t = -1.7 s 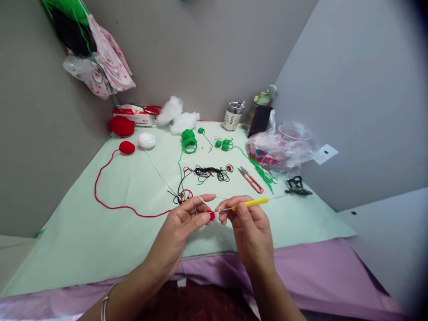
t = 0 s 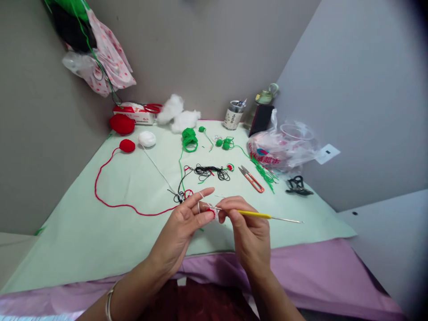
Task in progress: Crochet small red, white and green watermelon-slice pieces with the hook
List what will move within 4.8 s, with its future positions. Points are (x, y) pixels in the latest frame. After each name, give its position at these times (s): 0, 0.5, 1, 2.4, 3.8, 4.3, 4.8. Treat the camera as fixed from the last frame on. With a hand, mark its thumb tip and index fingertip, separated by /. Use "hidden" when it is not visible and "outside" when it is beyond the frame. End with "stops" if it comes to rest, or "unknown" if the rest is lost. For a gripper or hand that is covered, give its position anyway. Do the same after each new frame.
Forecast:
yellow-handled crochet hook: (253, 214) (249, 212) (256, 217) (252, 211) (224, 262) (248, 227) (249, 215)
left hand: (216, 209)/(215, 189) (219, 215)/(216, 193) (217, 213)/(218, 201) (214, 211)/(212, 196) (214, 212)/(211, 191) (217, 212)/(214, 193) (216, 211)/(215, 193)
right hand: (231, 208)/(220, 209) (231, 208)/(219, 210) (229, 208)/(222, 208) (228, 207)/(219, 208) (215, 229)/(201, 220) (220, 216)/(210, 213) (227, 208)/(218, 209)

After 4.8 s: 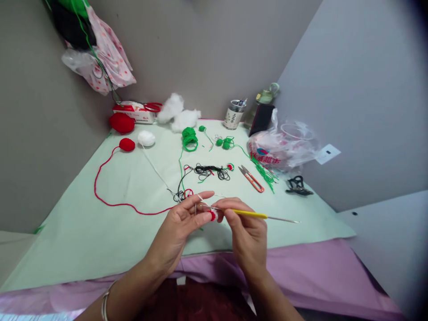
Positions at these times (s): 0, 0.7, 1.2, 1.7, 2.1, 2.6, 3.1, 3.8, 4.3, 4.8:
yellow-handled crochet hook: (249, 214) (260, 241) (261, 214) (260, 214) (257, 216) (253, 204) (256, 207) (261, 215) (263, 214) (252, 204)
small red and white crochet piece: (215, 215) (211, 215) (208, 213) (206, 209) (220, 220) (212, 220) (212, 217) (209, 214) (207, 211) (213, 216)
left hand: (216, 210)/(215, 192) (215, 214)/(211, 194) (212, 208)/(211, 193) (209, 206)/(212, 196) (223, 215)/(221, 191) (216, 215)/(220, 194) (215, 211)/(215, 193) (212, 209)/(214, 193) (212, 207)/(214, 196) (219, 212)/(218, 195)
right hand: (227, 207)/(218, 208) (232, 223)/(218, 221) (233, 211)/(222, 212) (230, 208)/(220, 207) (231, 210)/(223, 212) (242, 202)/(232, 208) (240, 205)/(228, 209) (234, 212)/(222, 213) (233, 208)/(223, 207) (239, 202)/(229, 208)

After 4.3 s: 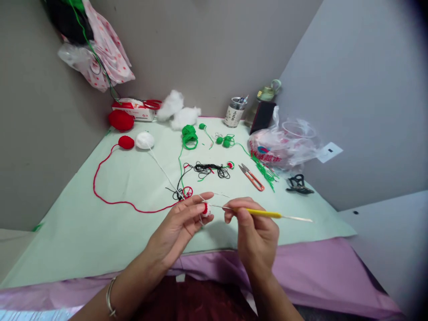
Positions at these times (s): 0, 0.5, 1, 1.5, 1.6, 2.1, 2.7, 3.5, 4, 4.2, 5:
yellow-handled crochet hook: (262, 213) (250, 203) (231, 252) (228, 247) (249, 228) (265, 216) (267, 211) (251, 227) (255, 212) (254, 205) (264, 217)
small red and white crochet piece: (205, 210) (211, 215) (208, 217) (205, 215) (209, 212) (232, 236) (214, 216) (216, 215) (214, 215) (214, 216) (209, 211)
left hand: (211, 206)/(213, 195) (217, 211)/(216, 193) (214, 210)/(212, 192) (214, 208)/(214, 193) (211, 205)/(213, 195) (237, 231)/(234, 201) (217, 211)/(217, 197) (218, 209)/(214, 190) (216, 210)/(216, 194) (215, 212)/(217, 197) (212, 206)/(214, 192)
right hand: (232, 207)/(222, 206) (238, 201)/(227, 207) (220, 223)/(210, 216) (218, 218)/(208, 212) (226, 213)/(216, 209) (245, 215)/(233, 217) (244, 208)/(230, 210) (223, 215)/(212, 210) (231, 205)/(222, 208) (240, 203)/(227, 207) (235, 211)/(224, 211)

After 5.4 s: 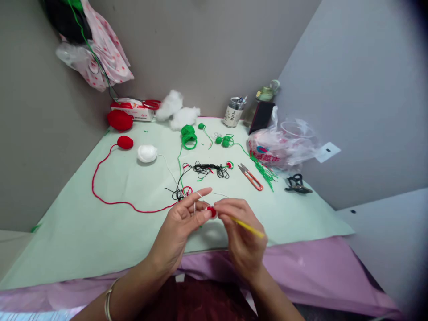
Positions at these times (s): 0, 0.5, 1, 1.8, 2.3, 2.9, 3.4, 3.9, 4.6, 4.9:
yellow-handled crochet hook: (247, 227) (250, 210) (257, 216) (261, 209) (253, 202) (244, 261) (260, 220) (255, 212) (243, 238) (261, 209)
right hand: (221, 214)/(211, 210) (229, 205)/(219, 206) (232, 211)/(219, 210) (238, 205)/(226, 205) (240, 201)/(228, 207) (222, 230)/(210, 223) (235, 213)/(225, 213) (233, 207)/(222, 208) (218, 217)/(209, 211) (234, 205)/(225, 205)

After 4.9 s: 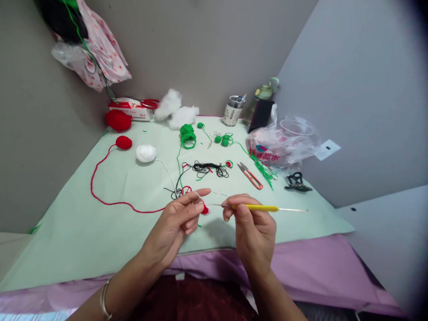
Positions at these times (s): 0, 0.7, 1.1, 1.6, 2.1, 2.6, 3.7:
yellow-handled crochet hook: (260, 208) (254, 202) (245, 252) (251, 222) (249, 225) (264, 207) (246, 207)
small red and white crochet piece: (205, 210) (211, 217) (205, 212) (206, 213) (207, 208) (211, 213) (214, 217)
left hand: (211, 204)/(212, 192) (212, 209)/(212, 195) (207, 209)/(209, 200) (208, 209)/(206, 194) (210, 207)/(207, 188) (214, 205)/(212, 186) (216, 206)/(210, 183)
right hand: (233, 205)/(224, 204) (237, 202)/(225, 207) (220, 227)/(207, 222) (226, 216)/(212, 218) (222, 212)/(208, 212) (238, 203)/(225, 208) (224, 204)/(211, 201)

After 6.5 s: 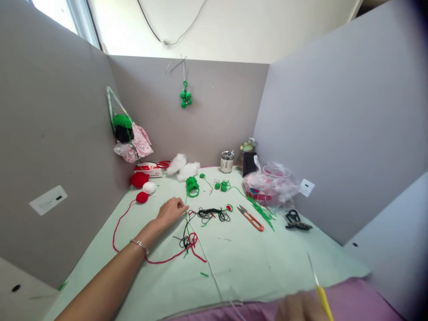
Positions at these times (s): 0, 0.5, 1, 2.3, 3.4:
yellow-handled crochet hook: (324, 301) (287, 275) (254, 252) (234, 256) (234, 246)
small red and white crochet piece: hidden hidden (262, 294) (232, 298) (226, 278)
green yarn strand: (186, 207) (186, 199) (187, 184) (211, 259) (203, 239)

